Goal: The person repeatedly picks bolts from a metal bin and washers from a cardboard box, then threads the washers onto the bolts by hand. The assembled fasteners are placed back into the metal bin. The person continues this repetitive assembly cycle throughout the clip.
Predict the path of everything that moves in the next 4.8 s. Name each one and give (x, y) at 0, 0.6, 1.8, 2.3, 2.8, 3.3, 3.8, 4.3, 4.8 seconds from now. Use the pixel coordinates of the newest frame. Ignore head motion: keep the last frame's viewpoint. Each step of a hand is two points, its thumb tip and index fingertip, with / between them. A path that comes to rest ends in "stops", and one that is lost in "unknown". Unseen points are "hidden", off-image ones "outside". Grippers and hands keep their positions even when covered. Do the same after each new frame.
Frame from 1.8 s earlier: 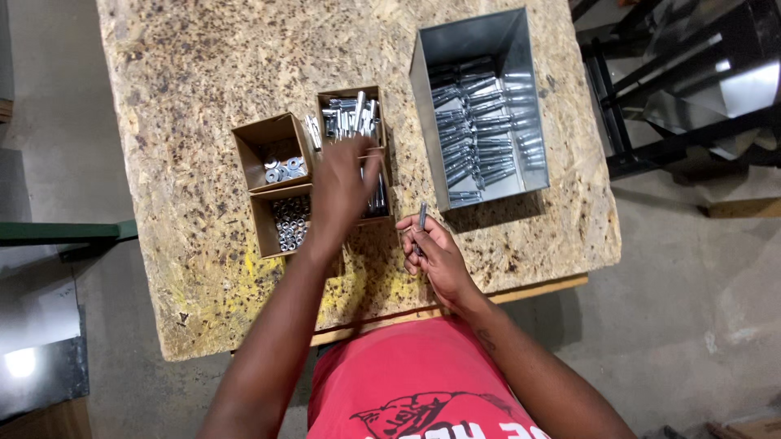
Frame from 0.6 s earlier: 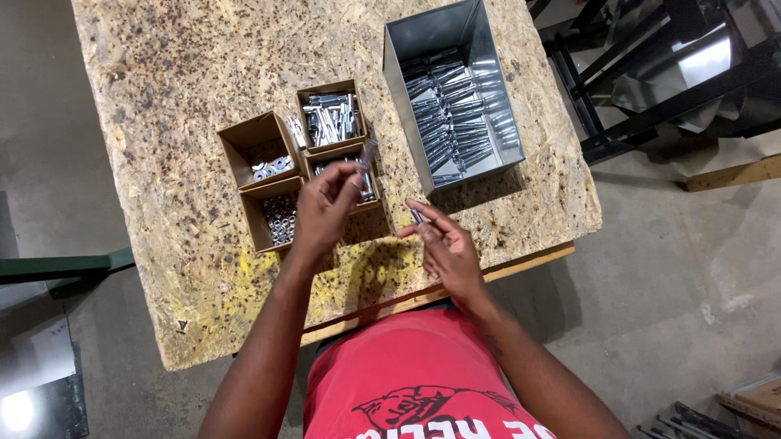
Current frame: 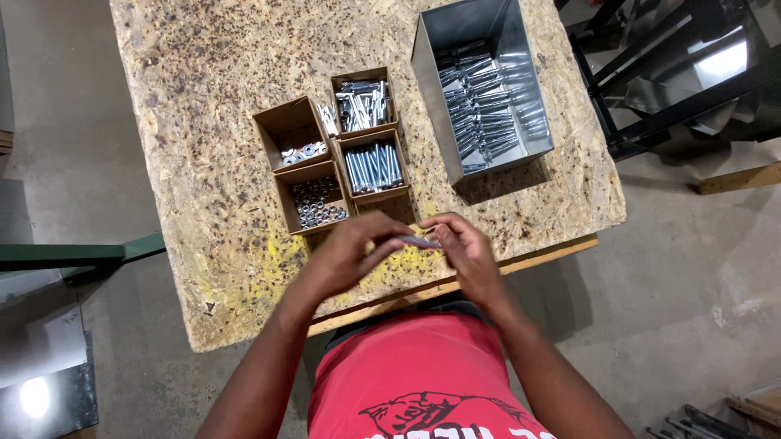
threaded steel bolt: (432, 245) (416, 268) (399, 265) (390, 272) (407, 272) (413, 271) (409, 267) (418, 259) (449, 240)
metal anchor sleeve: (417, 241) (418, 273) hidden hidden (408, 280) (413, 278) (411, 274) hidden hidden
flat steel washer: hidden hidden (388, 261) (389, 268) (407, 265) (413, 263) (409, 260) (417, 256) (439, 241)
small hex nut: hidden hidden hidden hidden hidden hidden (371, 228) (415, 255) (456, 233)
left hand: (404, 241)/(412, 234) (314, 159)/(310, 148) (381, 254)/(383, 249) (370, 253)/(382, 246) (331, 210)/(332, 206) (330, 208)/(331, 210) (367, 233)/(370, 225) (413, 249)/(417, 248) (452, 233)/(457, 217)
right hand: (443, 232)/(427, 230) (421, 262)/(406, 270) (407, 258)/(395, 266) (396, 263)/(383, 271) (415, 267)/(404, 273) (420, 267)/(411, 273) (418, 264)/(410, 266) (424, 253)/(420, 262) (452, 239)/(441, 241)

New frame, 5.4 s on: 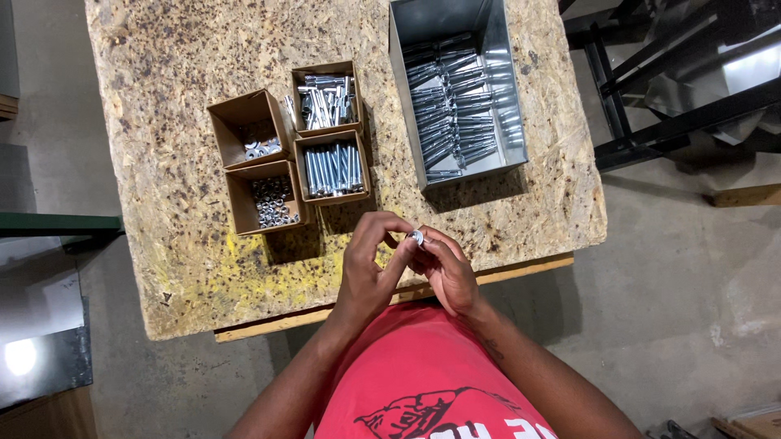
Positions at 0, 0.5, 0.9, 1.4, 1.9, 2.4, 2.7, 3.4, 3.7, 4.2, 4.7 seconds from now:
threaded steel bolt: (420, 240) (420, 240) (427, 245) (425, 248) (425, 249) (424, 240) (423, 233) (475, 163) hidden hidden hidden
left hand: (410, 238)/(411, 227) (431, 241)/(419, 226) (412, 237)/(440, 232) (420, 243)/(430, 232) (413, 232)/(430, 228) (419, 221)/(417, 217) (417, 217)/(423, 215) (395, 217)/(401, 214) (396, 217)/(402, 218) (384, 214)/(391, 212) (318, 200)/(322, 191)
right hand: (426, 241)/(413, 243) (429, 238)/(414, 239) (436, 242)/(425, 248) (433, 249)/(423, 251) (433, 251)/(424, 249) (417, 241)/(407, 233) (431, 234)/(416, 247) (484, 170)/(483, 170) (486, 164)/(488, 171) (483, 168)/(482, 165) (426, 175)/(423, 170)

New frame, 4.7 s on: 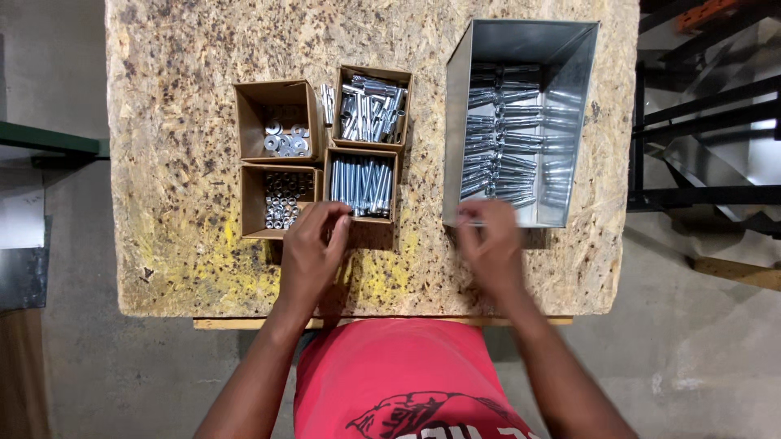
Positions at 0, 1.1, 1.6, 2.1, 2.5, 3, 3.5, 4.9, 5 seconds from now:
threaded steel bolt: hidden (398, 204) (405, 221) (412, 222) (415, 218) (391, 244) (379, 261) (338, 289) (333, 294)
metal anchor sleeve: hidden hidden hidden (366, 115) (372, 179) (388, 252) (379, 266) (341, 295) (335, 300)
left hand: (342, 219)/(347, 210) (395, 220)/(406, 190) (350, 109)/(354, 101) (363, 104)/(363, 87) (353, 171)/(355, 147) (387, 255)/(384, 230) (294, 116)/(296, 119) (316, 291)/(321, 277) (312, 294)/(319, 281)
right hand: (460, 216)/(458, 209) (409, 228)/(401, 201) (408, 239)/(394, 221) (416, 238)/(405, 214) (417, 235)/(409, 205) (407, 235)/(386, 218) (384, 265)/(383, 254) (344, 291)/(346, 282) (339, 297)/(340, 287)

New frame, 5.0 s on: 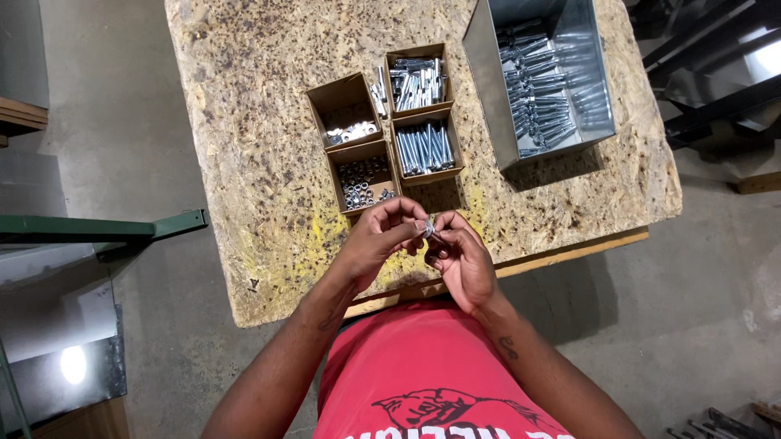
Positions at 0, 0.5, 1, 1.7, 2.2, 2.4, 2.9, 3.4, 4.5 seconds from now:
threaded steel bolt: (434, 234) (433, 252) (437, 254) (442, 253) (441, 248) (441, 246) (453, 238) (485, 235) (536, 206)
metal anchor sleeve: (438, 239) (435, 258) (438, 262) (443, 259) (442, 255) (442, 253) (455, 246) hidden hidden
flat steel washer: (430, 227) (431, 245) (436, 247) (443, 246) (441, 240) (442, 239) (453, 231) (481, 231) (530, 205)
small hex nut: hidden hidden hidden hidden hidden hidden hidden (492, 228) (549, 195)
left hand: (424, 224)/(424, 217) (408, 218)/(409, 216) (370, 178)/(371, 184) (376, 179)/(376, 176) (374, 189)/(376, 187) (376, 193)/(376, 189) (387, 182)/(391, 182) (487, 227)/(489, 222) (546, 192)/(542, 186)
right hand: (441, 233)/(439, 227) (441, 248)/(437, 241) (444, 254)/(440, 246) (450, 253)/(444, 244) (448, 248)/(444, 239) (450, 246)/(444, 238) (461, 239)/(455, 230) (492, 233)/(487, 227) (545, 205)/(541, 201)

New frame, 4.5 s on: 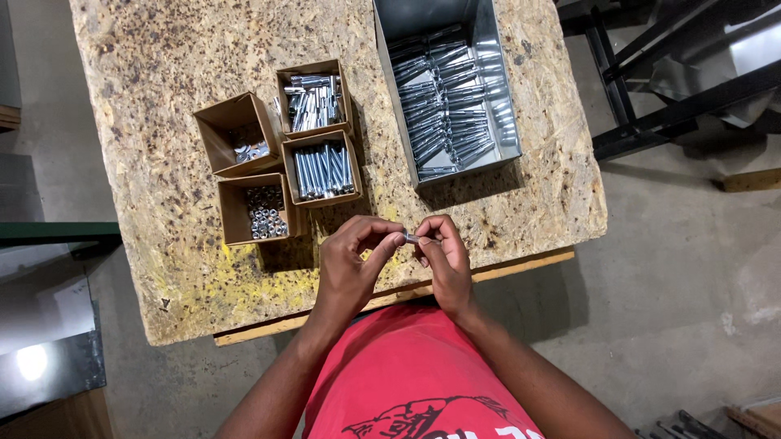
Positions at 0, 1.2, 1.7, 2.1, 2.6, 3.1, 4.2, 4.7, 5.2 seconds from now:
threaded steel bolt: (415, 239) (409, 223) (413, 213) (412, 214) (428, 234) (473, 151) hidden hidden hidden
flat steel washer: (409, 238) (403, 222) (403, 212) hidden hidden hidden hidden hidden hidden
small hex nut: (405, 237) (395, 218) (402, 212) hidden hidden hidden hidden hidden hidden
threaded steel bolt: hidden hidden hidden hidden hidden hidden hidden (327, 154) (380, 196)
left hand: (400, 234)/(400, 226) (396, 225)/(400, 209) (401, 208)/(404, 178) (400, 211)/(405, 205) (412, 241)/(419, 234) (349, 228)/(358, 211) (327, 185)/(325, 176) (331, 170)/(323, 163) (306, 110)/(302, 96)
right hand: (423, 238)/(420, 233) (421, 220)/(416, 215) (422, 208)/(417, 203) (418, 214)/(416, 209) (419, 224)/(424, 238) (480, 161)/(474, 154) (441, 157)/(446, 158) (358, 228)/(347, 226) (371, 204)/(359, 197)

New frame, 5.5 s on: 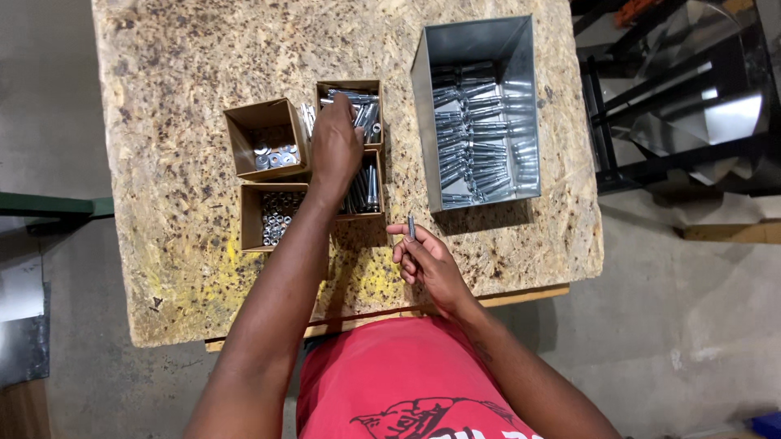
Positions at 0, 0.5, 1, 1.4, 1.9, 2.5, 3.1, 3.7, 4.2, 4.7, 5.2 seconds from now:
threaded steel bolt: (411, 229) (398, 209) (390, 235) (387, 269) (359, 274) (344, 271) (346, 286) (346, 286) (352, 289) (360, 297) (416, 296)
metal anchor sleeve: hidden (372, 162) (391, 241) (387, 274) (361, 280) (347, 277) (347, 293) (348, 294) (353, 297) (387, 298) (423, 300)
flat steel washer: hidden hidden hidden hidden hidden (324, 271) (346, 278) (346, 278) (352, 281) (358, 293) (405, 288)
small hex nut: hidden hidden hidden hidden hidden hidden hidden hidden hidden (341, 308) (400, 292)
left hand: (361, 131)/(354, 120) (369, 160)/(360, 135) (349, 195)/(350, 182) (291, 139)/(294, 138) (302, 152)/(304, 145) (324, 260)/(331, 253) (312, 229)/(317, 224) (321, 209)/(321, 218) (310, 241)/(318, 239) (338, 303)/(346, 300) (400, 287)/(404, 284)
right hand: (408, 238)/(391, 229) (405, 219)/(400, 191) (398, 226)/(390, 224) (390, 262)/(385, 260) (361, 269)/(358, 264) (348, 269)/(347, 259) (353, 287)/(351, 273) (354, 289)/(351, 274) (359, 291)/(356, 277) (363, 299)/(363, 290) (415, 291)/(416, 285)

